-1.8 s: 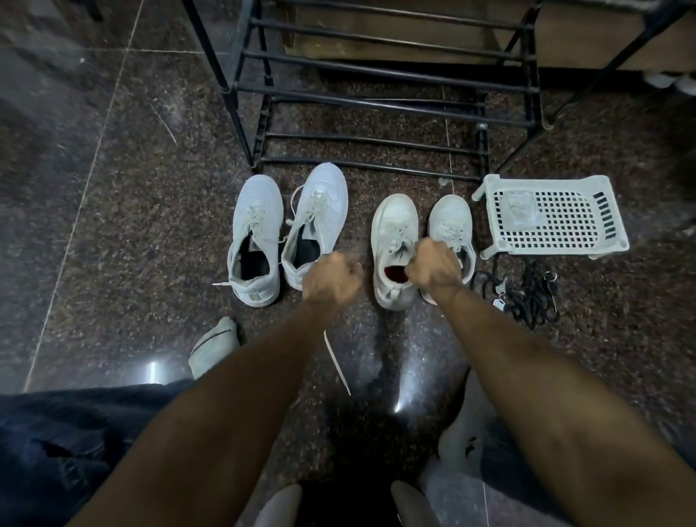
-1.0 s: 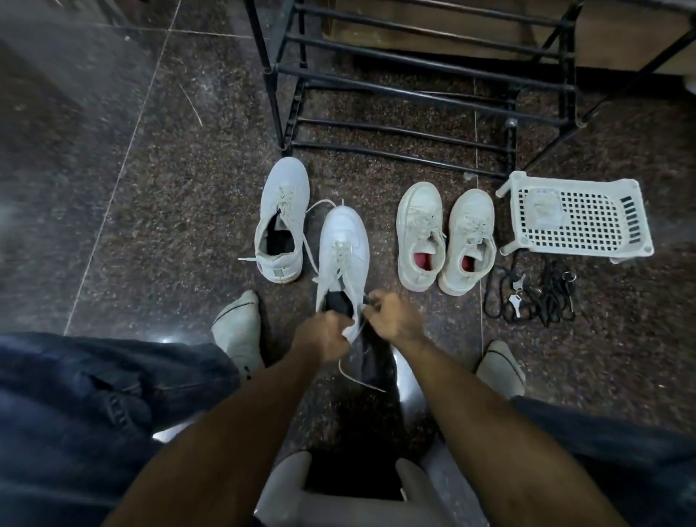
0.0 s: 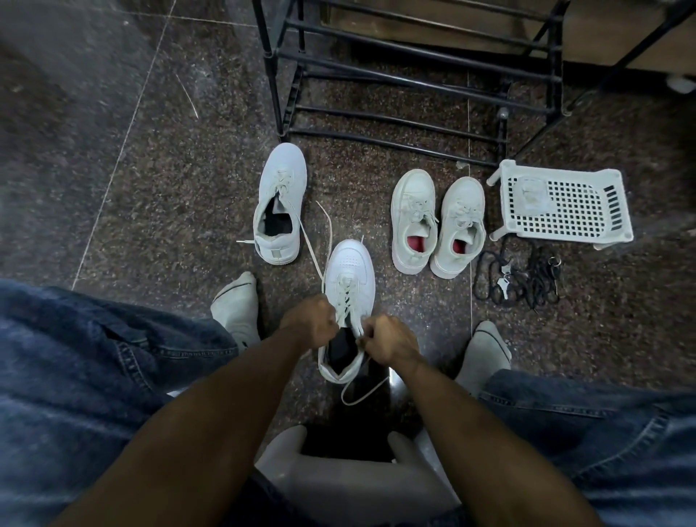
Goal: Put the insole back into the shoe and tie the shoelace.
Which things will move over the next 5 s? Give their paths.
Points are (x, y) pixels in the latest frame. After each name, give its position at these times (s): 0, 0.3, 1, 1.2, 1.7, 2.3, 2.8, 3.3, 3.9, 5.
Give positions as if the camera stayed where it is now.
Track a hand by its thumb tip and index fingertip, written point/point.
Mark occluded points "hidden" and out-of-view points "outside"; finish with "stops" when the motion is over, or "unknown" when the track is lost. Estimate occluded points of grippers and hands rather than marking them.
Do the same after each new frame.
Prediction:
white sneaker with dark insole: (347, 309) (348, 311) (350, 316) (351, 318) (351, 331) (350, 328) (351, 325) (352, 327) (350, 317) (352, 313)
left hand: (333, 323)/(324, 326) (331, 315)/(327, 326) (303, 326)/(298, 328) (336, 294)/(329, 309) (391, 283)/(383, 307) (425, 248)/(406, 275) (349, 163)/(347, 155) (373, 267)/(382, 263) (280, 260)/(271, 252) (312, 306)/(305, 294)
right hand: (361, 339)/(366, 340) (370, 337)/(380, 340) (407, 329)/(408, 330) (401, 323)/(399, 326) (388, 268)/(384, 284) (411, 258)/(399, 268) (378, 234)/(375, 251) (379, 241)/(382, 264) (436, 254)/(440, 260) (381, 320)/(385, 326)

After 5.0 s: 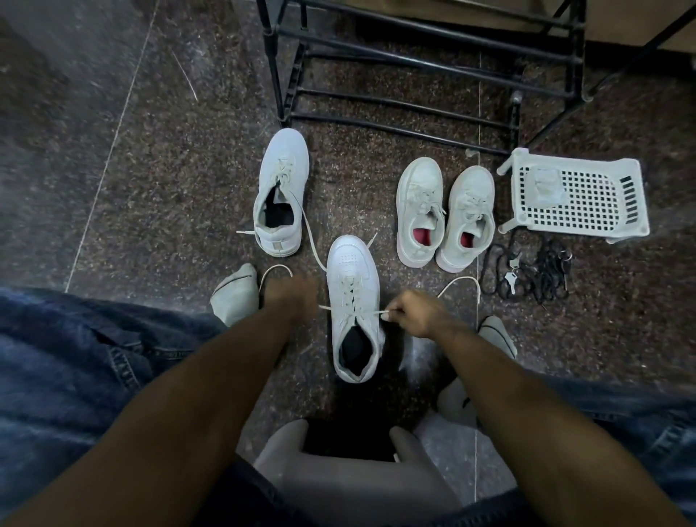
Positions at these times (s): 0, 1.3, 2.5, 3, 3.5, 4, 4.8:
left hand: (314, 300)/(307, 288) (377, 317)/(381, 312) (351, 275)/(362, 276) (355, 287)/(352, 294) (350, 324)/(349, 318) (353, 307)/(346, 313) (347, 314)/(350, 310)
right hand: (385, 316)/(388, 322) (393, 259)/(388, 265) (386, 329)/(351, 306) (359, 314)/(356, 321) stops

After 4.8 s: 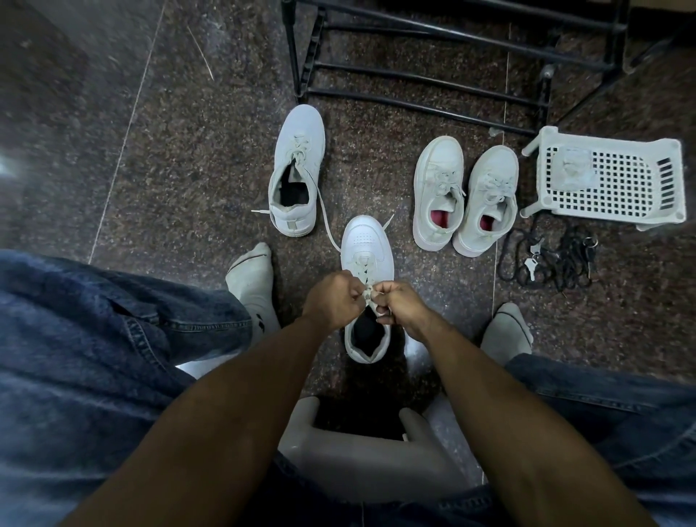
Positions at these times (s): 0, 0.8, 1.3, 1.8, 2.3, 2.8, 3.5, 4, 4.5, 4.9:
white sneaker with dark insole: (367, 288) (367, 288) (366, 289) (367, 289) (374, 258) (386, 168) stops
white sneaker with dark insole: (296, 171) (296, 171) (296, 171) (296, 171) (296, 165) (297, 166) (329, 243) (328, 248) (324, 250) (325, 254)
left hand: (361, 295)/(364, 292) (361, 290)/(350, 304) (354, 295)/(346, 306) (357, 304)/(353, 293) (316, 230)/(307, 208) (304, 223)/(303, 213) (333, 310)/(333, 306) (340, 316)/(344, 306) (345, 314)/(343, 297) (348, 303)/(349, 299)
right hand: (371, 297)/(369, 296) (375, 296)/(366, 297) (410, 301)/(399, 298) (382, 307)/(389, 301) (407, 259)/(408, 262) (412, 178)/(416, 173) (355, 282)/(350, 247) (350, 283)/(360, 292) (359, 279)/(357, 288) (349, 259)/(353, 272)

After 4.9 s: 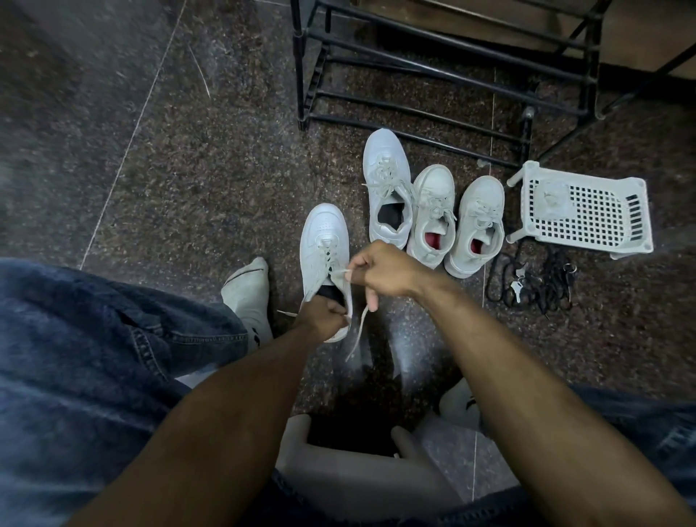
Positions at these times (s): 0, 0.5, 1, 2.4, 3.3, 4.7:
white sneaker with dark insole: (325, 269) (326, 269) (352, 285) (358, 295) (362, 313) (363, 308)
left hand: (344, 319)/(345, 315) (316, 280)/(316, 286) (316, 281)/(327, 283) (359, 286)/(362, 301) (403, 239)/(391, 257) (470, 185)/(445, 231)
right hand: (350, 274)/(353, 287) (341, 303)/(356, 292) (378, 312)/(386, 310) (382, 294)/(381, 300) (385, 259)/(389, 289) (419, 234)/(414, 238)

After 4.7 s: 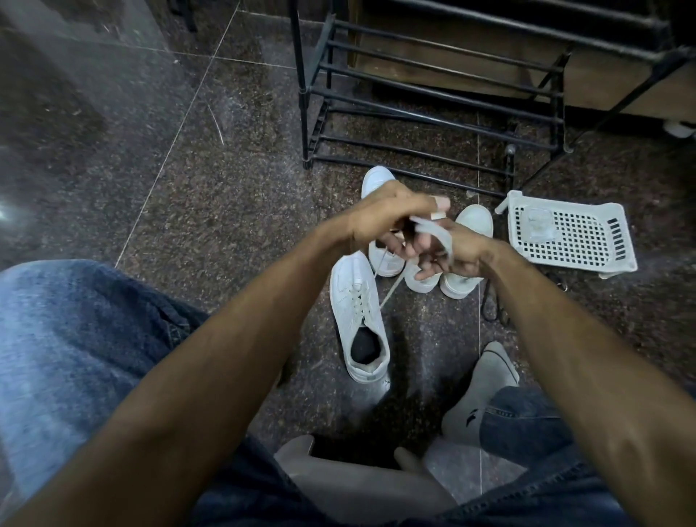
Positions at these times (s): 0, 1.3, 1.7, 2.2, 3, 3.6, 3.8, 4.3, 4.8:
left hand: (444, 204)/(427, 244) (305, 264)/(302, 267) (327, 310)/(327, 296) (349, 321)/(347, 325) (342, 275)/(344, 265) (377, 322)/(391, 295) (392, 312)/(391, 315) (370, 299)/(377, 306) (365, 300)/(373, 308)
right hand: (410, 252)/(403, 254) (443, 263)/(441, 268) (426, 309)/(420, 301) (378, 317)/(379, 317) (388, 279)/(382, 285) (410, 268)/(397, 274) (400, 261)/(390, 259) (380, 309)/(380, 305) (394, 307)/(386, 306)

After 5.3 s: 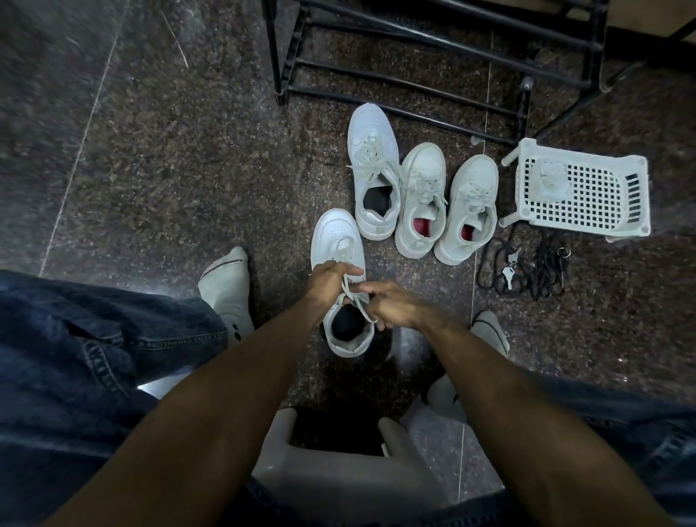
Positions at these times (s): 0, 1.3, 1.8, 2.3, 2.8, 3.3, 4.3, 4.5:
white sneaker with dark insole: (343, 283) (341, 283) (341, 284) (341, 284) (343, 284) (342, 284) (320, 175) (320, 168)
left hand: (357, 272)/(364, 273) (344, 287)/(344, 286) (342, 296)/(342, 294) (347, 289)/(342, 302) (328, 288)/(323, 303) (354, 327)/(334, 297) (316, 215)/(309, 200) (336, 225)/(327, 205)
right hand: (370, 310)/(345, 291) (350, 293)/(346, 296) (357, 299)/(347, 294) (363, 302)/(352, 296) (396, 300)/(383, 295) (362, 322)/(370, 315) (370, 228)/(369, 211) (378, 226)/(371, 211)

